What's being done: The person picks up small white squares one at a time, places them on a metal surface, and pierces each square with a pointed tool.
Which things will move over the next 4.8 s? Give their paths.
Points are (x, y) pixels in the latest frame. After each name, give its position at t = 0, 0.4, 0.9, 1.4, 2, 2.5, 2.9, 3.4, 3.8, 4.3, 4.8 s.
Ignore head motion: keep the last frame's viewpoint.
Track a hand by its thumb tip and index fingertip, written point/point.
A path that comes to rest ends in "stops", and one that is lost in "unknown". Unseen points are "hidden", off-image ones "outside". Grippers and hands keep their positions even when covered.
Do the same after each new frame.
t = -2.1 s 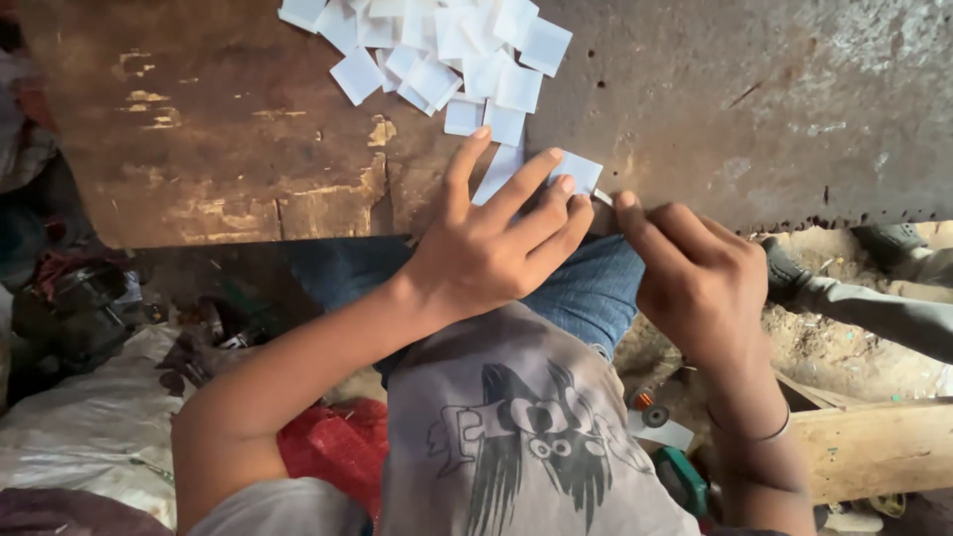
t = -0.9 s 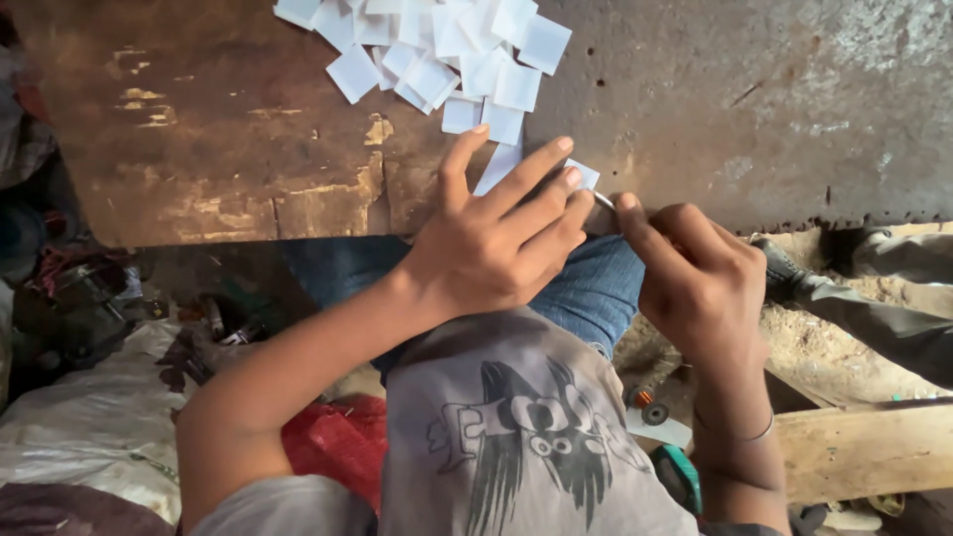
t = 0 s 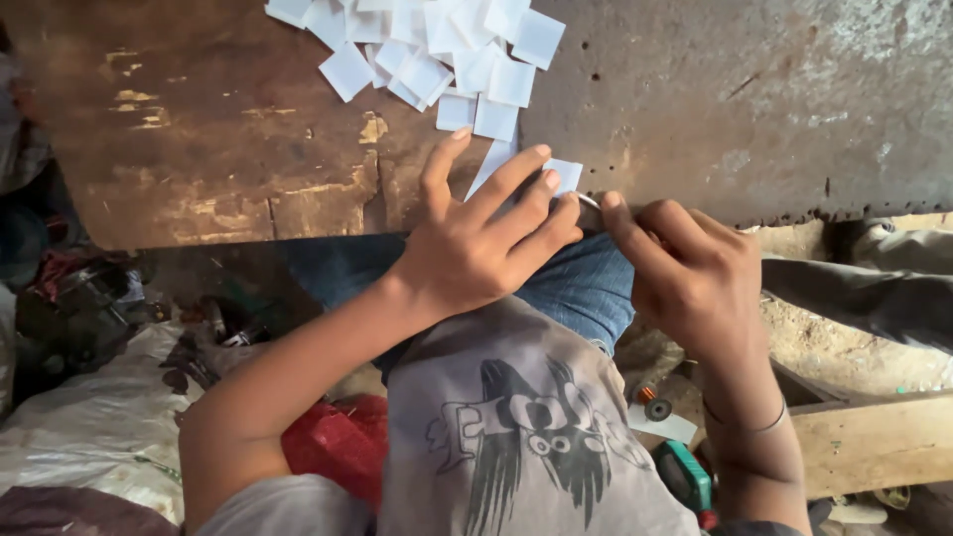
pointed metal tool with red handle: (590, 201) (591, 192) (688, 164) (694, 164) (618, 173) (606, 168) (606, 167) (606, 180) (602, 185) (632, 176) (612, 164)
small white square: hidden hidden hidden hidden (587, 171) (574, 161) (572, 167) (569, 174) (565, 166) (539, 207) (579, 191)
left hand: (567, 229)/(559, 204) (559, 223)/(553, 203) (591, 105)/(581, 54) (638, 0)/outside (561, 212)/(589, 188) (560, 213)/(571, 183) (570, 205)/(583, 190) (551, 212)/(562, 206) (564, 203)/(571, 173) (547, 229)/(579, 202) (578, 236)/(564, 203)
right hand: (648, 240)/(608, 198) (648, 233)/(606, 191) (698, 201)/(689, 178) (698, 195)/(687, 187) (667, 228)/(639, 181) (656, 224)/(619, 168) (654, 220)/(624, 170) (657, 220)/(623, 186) (650, 230)/(612, 180) (682, 214)/(652, 181) (654, 207)/(626, 171)

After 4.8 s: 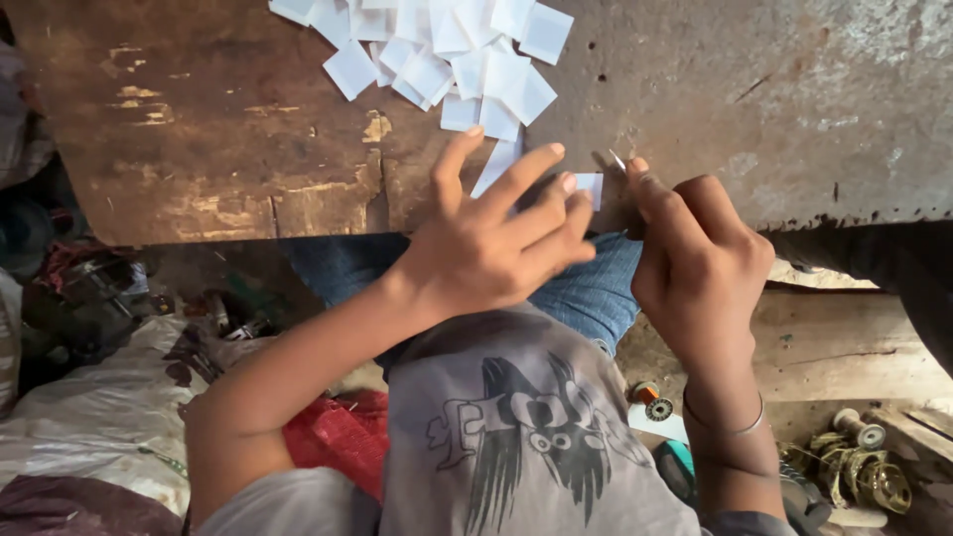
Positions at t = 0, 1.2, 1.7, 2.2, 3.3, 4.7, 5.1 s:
pointed metal tool with red handle: (619, 164) (599, 170) (671, 170) (752, 171) (618, 165) (605, 178) (606, 178)
small white square: (585, 191) (573, 174) hidden hidden hidden hidden hidden
small white square: hidden hidden hidden hidden (584, 160) (574, 188) (570, 169)
left hand: (583, 236)/(570, 203) (557, 220)/(565, 207) (625, 57)/outside unknown
right hand: (661, 208)/(634, 171) (655, 225)/(613, 176) (728, 195)/(725, 168) (747, 194)/(736, 181) (661, 218)/(634, 171) (661, 230)/(621, 179) (659, 233)/(620, 182)

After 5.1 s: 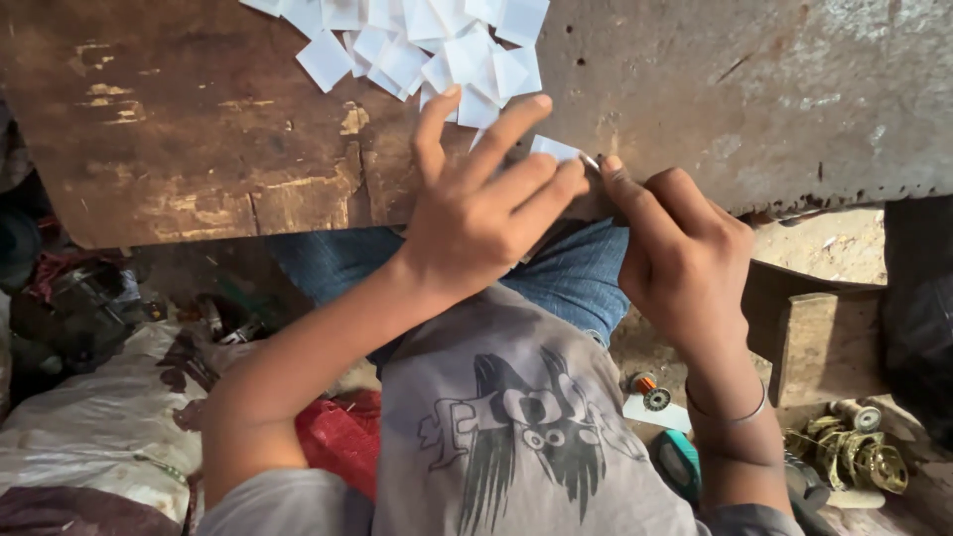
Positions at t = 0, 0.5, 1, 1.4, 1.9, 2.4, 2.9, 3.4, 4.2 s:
pointed metal tool with red handle: (591, 162) (600, 153) (598, 156) (587, 173) (588, 160) (585, 180) (573, 210) (693, 152) (616, 154)
small white square: (554, 153) (550, 148) (570, 175) (562, 167) (556, 156) (544, 167) hidden hidden hidden
left hand: (565, 188)/(573, 166) (576, 198)/(564, 170) (568, 176)/(564, 164) (541, 206)/(564, 185) (541, 213)/(556, 170) (545, 215)/(564, 167) (552, 210)/(559, 180) outside/(579, 6) (575, 173)/(595, 137)
right hand: (646, 217)/(605, 165) (647, 206)/(610, 158) (647, 202)/(614, 159) (641, 217)/(599, 170) (641, 207)/(603, 169) (647, 224)/(596, 174) (636, 246)/(584, 201) (707, 186)/(694, 159) (664, 197)/(636, 163)

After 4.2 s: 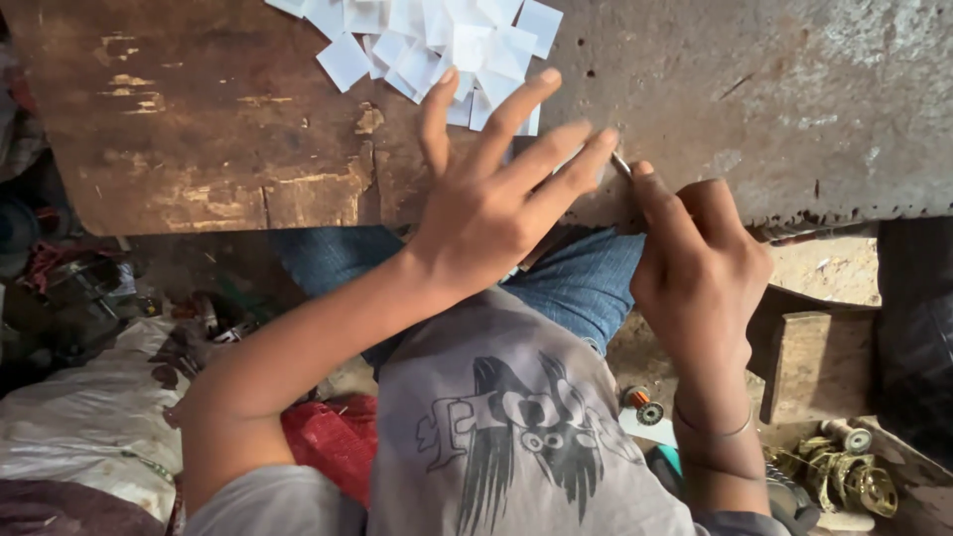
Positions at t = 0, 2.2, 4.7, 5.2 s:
pointed metal tool with red handle: (622, 165) hidden (883, 251) (622, 186)
small white square: (594, 164) (578, 170) (579, 190) (568, 181)
left hand: (583, 182)/(603, 148) (567, 222)/(584, 186) (574, 188)/(574, 181) (565, 227)/(575, 202)

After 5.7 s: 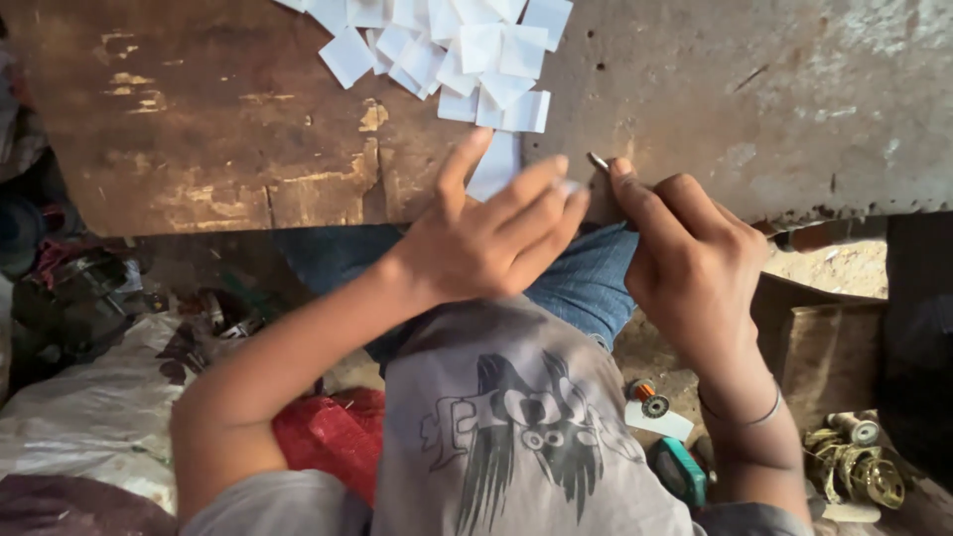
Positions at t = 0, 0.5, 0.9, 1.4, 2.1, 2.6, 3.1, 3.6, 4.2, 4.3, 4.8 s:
pointed metal tool with red handle: (600, 164) (586, 198) (615, 156) (668, 158) (600, 179) (606, 164) (602, 174) (605, 161) (612, 162) (612, 160) (602, 163)
small white square: (567, 188) (563, 175) (560, 148) hidden hidden hidden hidden hidden hidden hidden hidden
small white square: hidden hidden hidden (607, 81) (572, 160) (570, 164) (568, 167) (572, 164) (583, 171) (576, 165) (575, 168)
left hand: (560, 218)/(575, 189) (561, 214)/(564, 198) (547, 193)/(559, 178) (606, 150)/(588, 103) (556, 200)/(580, 173) (575, 206)/(577, 191) (561, 210)/(573, 187) (564, 195)/(580, 182) (566, 178)/(581, 161) (571, 197)/(583, 168) (566, 209)/(575, 196)
right hand: (658, 219)/(617, 171) (646, 231)/(600, 191) (662, 199)/(631, 164) (686, 190)/(680, 153) (657, 224)/(612, 176) (654, 210)/(619, 166) (659, 216)/(621, 180) (658, 205)/(619, 162) (658, 225)/(628, 166) (660, 219)/(631, 167) (661, 227)/(613, 167)

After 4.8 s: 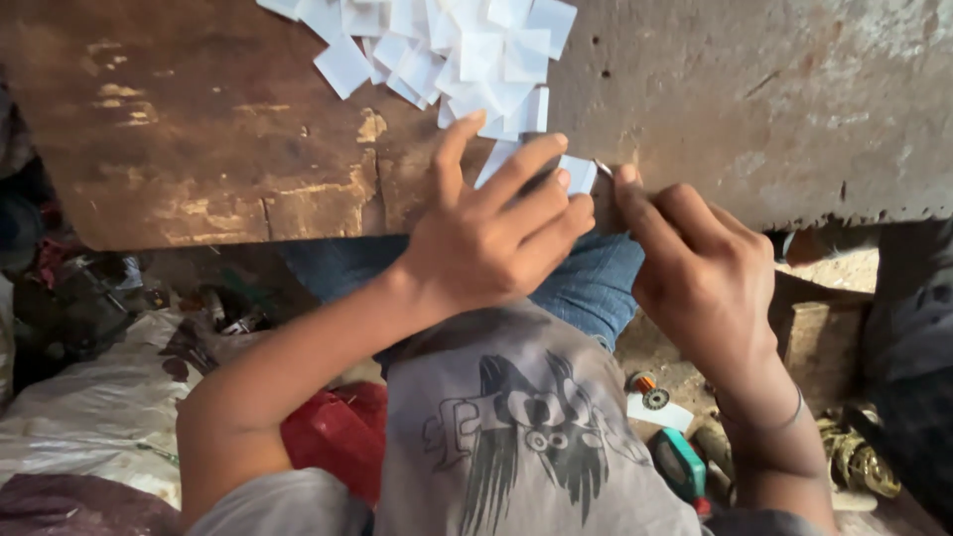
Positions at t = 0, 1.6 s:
left hand: (566, 218)/(576, 205) (564, 219)/(556, 198)

